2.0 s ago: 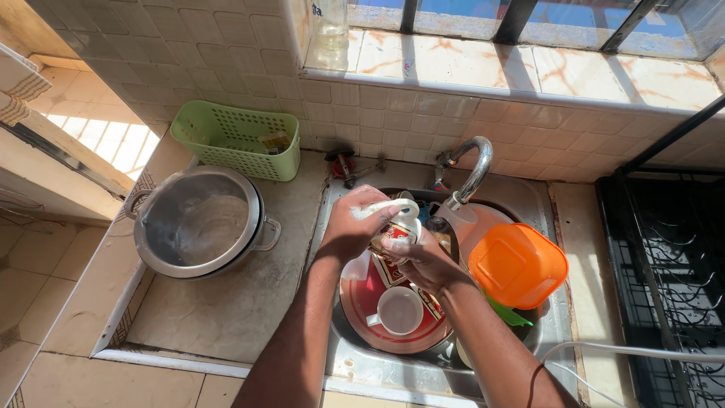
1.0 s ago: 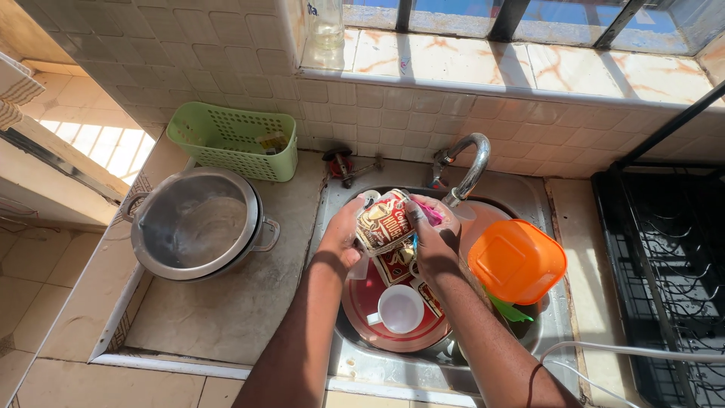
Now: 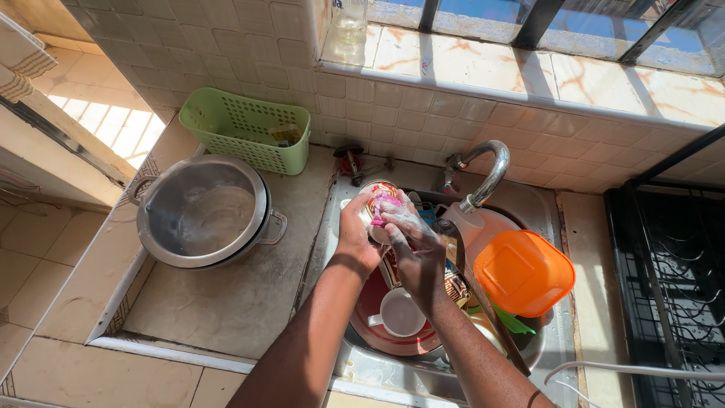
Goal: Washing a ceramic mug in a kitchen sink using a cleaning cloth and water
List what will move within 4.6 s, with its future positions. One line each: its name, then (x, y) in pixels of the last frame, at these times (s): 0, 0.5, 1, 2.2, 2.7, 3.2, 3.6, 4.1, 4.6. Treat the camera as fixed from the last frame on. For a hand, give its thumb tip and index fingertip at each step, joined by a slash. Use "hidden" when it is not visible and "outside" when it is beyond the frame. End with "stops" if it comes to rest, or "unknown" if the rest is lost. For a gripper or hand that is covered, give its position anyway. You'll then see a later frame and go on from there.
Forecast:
red and cream patterned ceramic mug: (379, 211) (379, 214) (381, 209) (389, 211) (398, 214) (419, 239) (405, 216) (423, 238) (401, 226)
pink soapy cleaning cloth: (385, 210) (389, 223) (405, 216) (397, 198) (402, 224) (439, 222) (440, 222) (441, 223) (416, 236)
left hand: (371, 186)/(389, 194) (386, 193)/(395, 198) (396, 191)/(378, 203) (392, 185)/(393, 193) (393, 178)/(391, 188) (431, 210)/(423, 198) (397, 192)/(384, 184) (422, 204)/(429, 198) (381, 192)/(391, 193)
right hand: (386, 224)/(383, 211) (379, 228)/(389, 199) (395, 208)/(396, 199) (408, 206)/(402, 187) (410, 206)/(426, 184) (448, 187)/(448, 188) (400, 222)/(421, 195) (453, 204)/(439, 191) (417, 201)/(404, 195)

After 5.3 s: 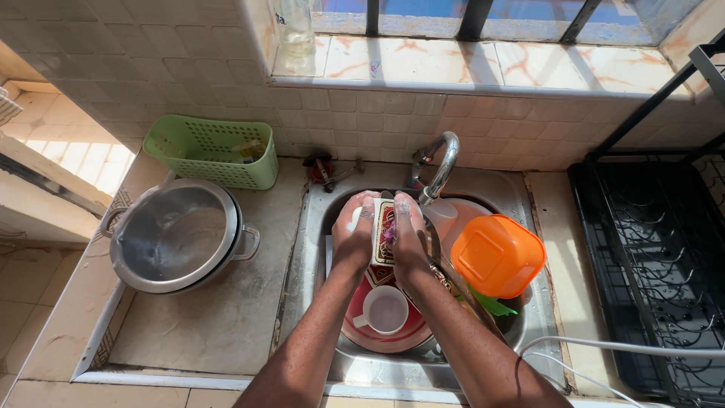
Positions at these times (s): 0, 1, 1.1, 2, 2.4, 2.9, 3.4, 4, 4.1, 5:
red and cream patterned ceramic mug: (382, 231) (361, 214) (363, 217) (373, 224) (378, 233) (377, 231) (361, 216) (390, 228) stops
pink soapy cleaning cloth: (390, 231) (364, 245) (365, 246) (373, 241) (391, 228) (386, 233) (370, 244) (412, 222) (415, 222) (413, 209)
left hand: (372, 193)/(376, 193) (359, 193)/(345, 196) (371, 193)/(354, 193) (371, 191)/(357, 193) (365, 209)/(368, 212) (379, 206)/(380, 205) (354, 195)/(353, 201) (407, 225)/(391, 194) (406, 230)/(389, 193) (404, 255)/(390, 197)
right hand: (395, 190)/(399, 189) (364, 214)/(384, 198) (368, 212)/(388, 197) (383, 192)/(392, 187) (397, 203)/(399, 182) (395, 189)/(403, 178) (378, 205)/(381, 186) (397, 211)/(404, 179) (408, 208)/(406, 181) (406, 195)/(399, 204)

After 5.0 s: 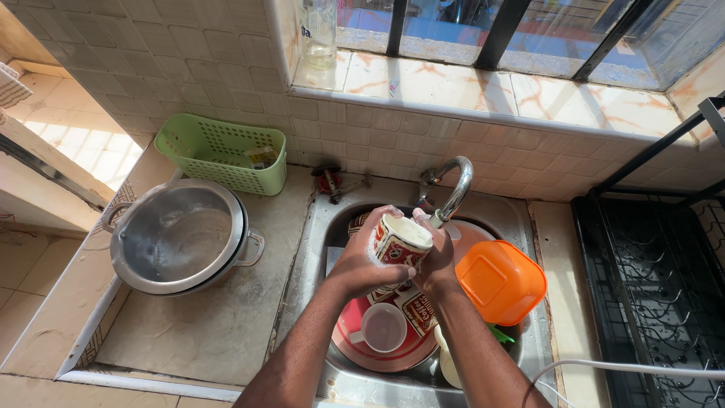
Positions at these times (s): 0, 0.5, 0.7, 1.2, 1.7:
red and cream patterned ceramic mug: (401, 243) (400, 246) (401, 249) (368, 232) (359, 230)
pink soapy cleaning cloth: (418, 226) (418, 219) (410, 224) (389, 240) (375, 238)
left hand: (410, 273)/(399, 213) (407, 276)/(405, 210) (407, 280)/(401, 215) (377, 215)/(356, 208) (360, 202)/(372, 209)
right hand: (414, 212)/(405, 220) (417, 212)/(408, 215) (408, 234)/(396, 222) (398, 202)/(388, 206) (376, 217)/(367, 229)

